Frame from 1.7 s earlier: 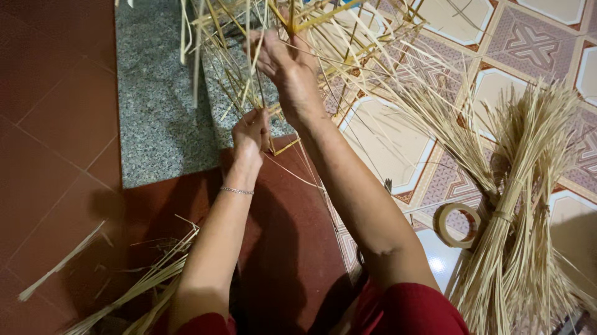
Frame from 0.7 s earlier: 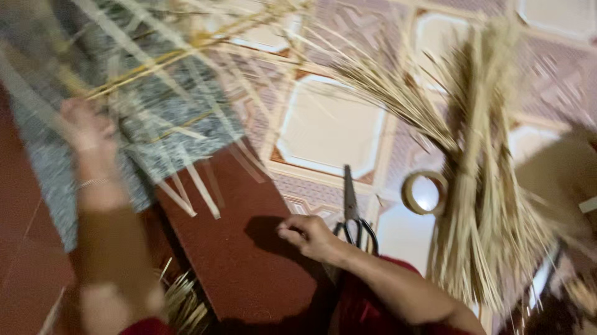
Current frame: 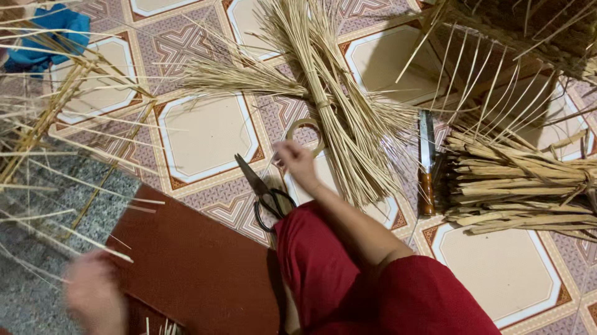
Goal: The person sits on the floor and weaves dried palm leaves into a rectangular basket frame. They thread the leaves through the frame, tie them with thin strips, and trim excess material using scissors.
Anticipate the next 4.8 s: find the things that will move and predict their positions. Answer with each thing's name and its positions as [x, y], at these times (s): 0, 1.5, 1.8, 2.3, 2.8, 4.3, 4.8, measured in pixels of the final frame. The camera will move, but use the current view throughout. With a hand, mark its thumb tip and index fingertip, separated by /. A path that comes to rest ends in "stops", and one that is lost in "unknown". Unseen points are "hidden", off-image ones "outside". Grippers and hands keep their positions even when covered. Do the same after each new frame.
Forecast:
thick tied bundle of palm strips: [322, 104] [265, 127] [260, 138] [254, 139] [254, 144] [207, 228] [207, 228]
thin bundle of palm strips: [353, 102] [353, 102] [353, 102] [353, 102] [349, 77] [176, 249] [109, 288]
thin tied bundle of palm strips: hidden [336, 75] [335, 81] [288, 92] [257, 72] [227, 164] [238, 150]
left hand: [103, 267]/[114, 262] [289, 130]/[274, 129] [277, 140]/[261, 139] [272, 144]/[249, 146] [272, 148]/[245, 152] [193, 255]/[186, 242] [169, 270]/[174, 260]
right hand: [277, 148]/[273, 147] [302, 166]/[305, 154] [340, 110]/[349, 101] [319, 126]/[324, 127] [331, 96]/[339, 88] [207, 163]/[199, 142] [223, 158]/[218, 146]

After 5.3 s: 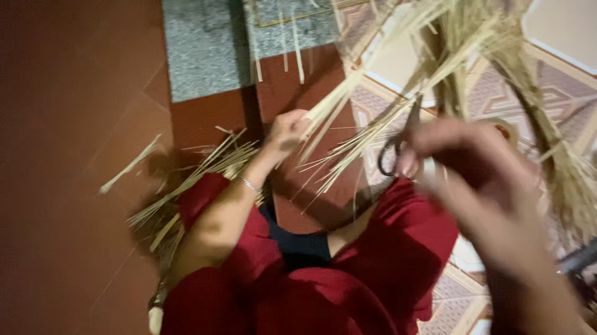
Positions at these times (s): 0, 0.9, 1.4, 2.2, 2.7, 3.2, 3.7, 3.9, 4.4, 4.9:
thin bundle of palm strips: [345, 88] [378, 106] [381, 101] [372, 94] [372, 79] [388, 84] [362, 96] [361, 95] [372, 93] [386, 96]
left hand: [311, 120]/[316, 119] [327, 138]/[330, 135] [325, 136]/[329, 131] [319, 133]/[325, 127] [316, 121]/[320, 121] [330, 130]/[329, 120] [354, 108]/[351, 106] [350, 102]/[346, 102] [347, 108]/[350, 104] [350, 114]/[352, 112]
right hand: [434, 177]/[433, 156] [399, 241]/[400, 228] [398, 240]/[403, 233] [395, 227]/[404, 224] [381, 99]/[383, 89] [366, 107]/[366, 105] [347, 126]/[345, 121] [348, 123]/[346, 119] [363, 121]/[354, 120] [371, 121]/[363, 125]

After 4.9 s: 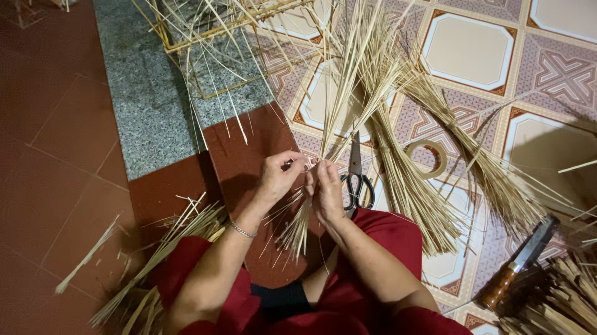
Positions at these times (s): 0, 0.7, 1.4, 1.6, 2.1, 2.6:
thin bundle of palm strips: [325, 144] [329, 150] [328, 152] [318, 158] [315, 154] [311, 154]
left hand: [302, 160]/[304, 157] [307, 173]/[307, 176] [313, 171]/[314, 176] [290, 159]/[294, 161] [288, 161]/[291, 163] [291, 170]/[294, 167]
right hand: [323, 162]/[317, 166] [326, 161]/[320, 163] [332, 159]/[326, 154] [325, 164]/[317, 158] [317, 165]/[313, 168] [313, 165]/[309, 162]

